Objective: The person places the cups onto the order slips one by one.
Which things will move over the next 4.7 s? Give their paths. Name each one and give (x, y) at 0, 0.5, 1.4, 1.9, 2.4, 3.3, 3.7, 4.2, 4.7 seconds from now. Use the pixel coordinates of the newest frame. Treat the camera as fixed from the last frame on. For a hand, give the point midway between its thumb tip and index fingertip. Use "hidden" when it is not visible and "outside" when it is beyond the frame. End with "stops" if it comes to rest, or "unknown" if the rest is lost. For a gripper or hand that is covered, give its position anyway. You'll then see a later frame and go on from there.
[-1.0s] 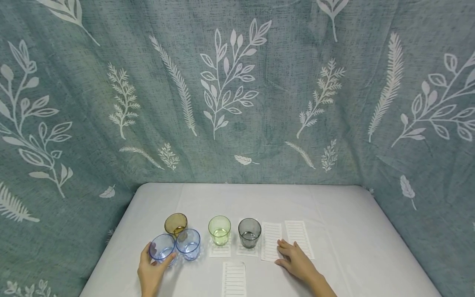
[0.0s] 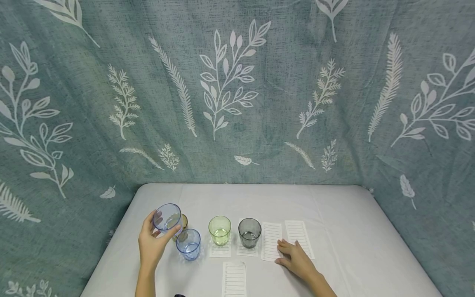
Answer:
blue glass cup: (167, 219) (194, 210) (243, 197) (265, 204) (275, 214) (277, 223) stops
left hand: (175, 216) (200, 206) (249, 193) (270, 200) (278, 211) (279, 219) (277, 220) (281, 216) (281, 210)

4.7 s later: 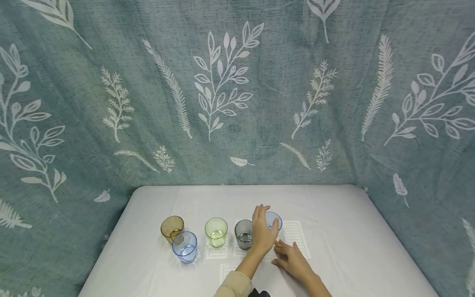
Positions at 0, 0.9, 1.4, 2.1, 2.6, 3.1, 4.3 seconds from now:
left hand: (277, 210) (206, 223) (165, 231) (178, 231) (179, 229) (179, 227) (176, 224)
right hand: (276, 250) (288, 247) (309, 252) stops

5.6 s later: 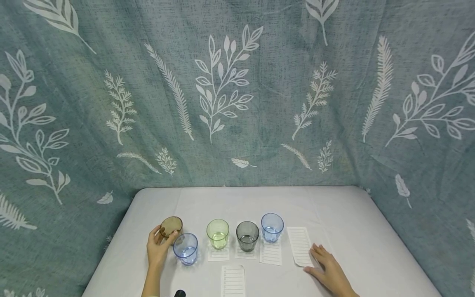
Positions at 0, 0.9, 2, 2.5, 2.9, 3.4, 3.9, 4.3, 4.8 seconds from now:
amber glass cup: (171, 229) (172, 228) (169, 227) (178, 210) (203, 201) (232, 199) (259, 203) (279, 210) (291, 215)
left hand: (176, 226) (176, 227) (174, 223) (183, 207) (207, 197) (235, 194) (262, 198) (281, 204) (293, 209)

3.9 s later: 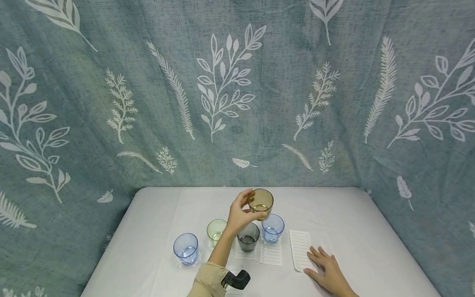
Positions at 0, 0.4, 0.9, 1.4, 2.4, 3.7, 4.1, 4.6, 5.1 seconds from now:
amber glass cup: (260, 203) (280, 210) (292, 216) (300, 226) (304, 236) stops
left hand: (263, 198) (282, 205) (294, 210) (302, 221) (307, 232) (306, 237) stops

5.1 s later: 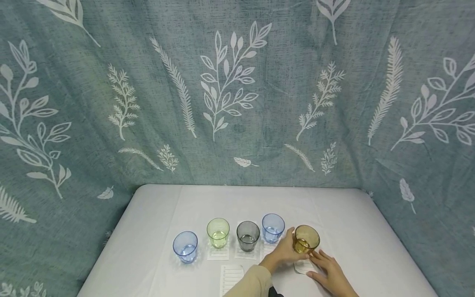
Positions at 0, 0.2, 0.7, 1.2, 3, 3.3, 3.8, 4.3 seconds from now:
left hand: (304, 237) (303, 236) (302, 228) (249, 223) (194, 243) stops
right hand: (310, 260) (310, 259) (310, 259) (313, 262) (252, 288) (241, 288) (239, 288) (237, 293)

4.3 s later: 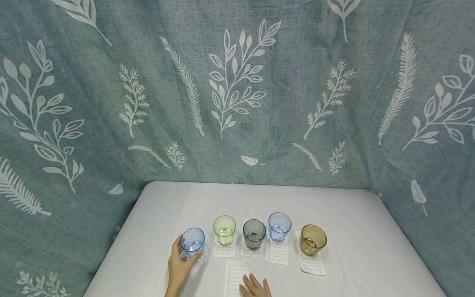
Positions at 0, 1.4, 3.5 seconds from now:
blue glass cup: (193, 243) (211, 255) hidden
left hand: (198, 240) (216, 251) unknown

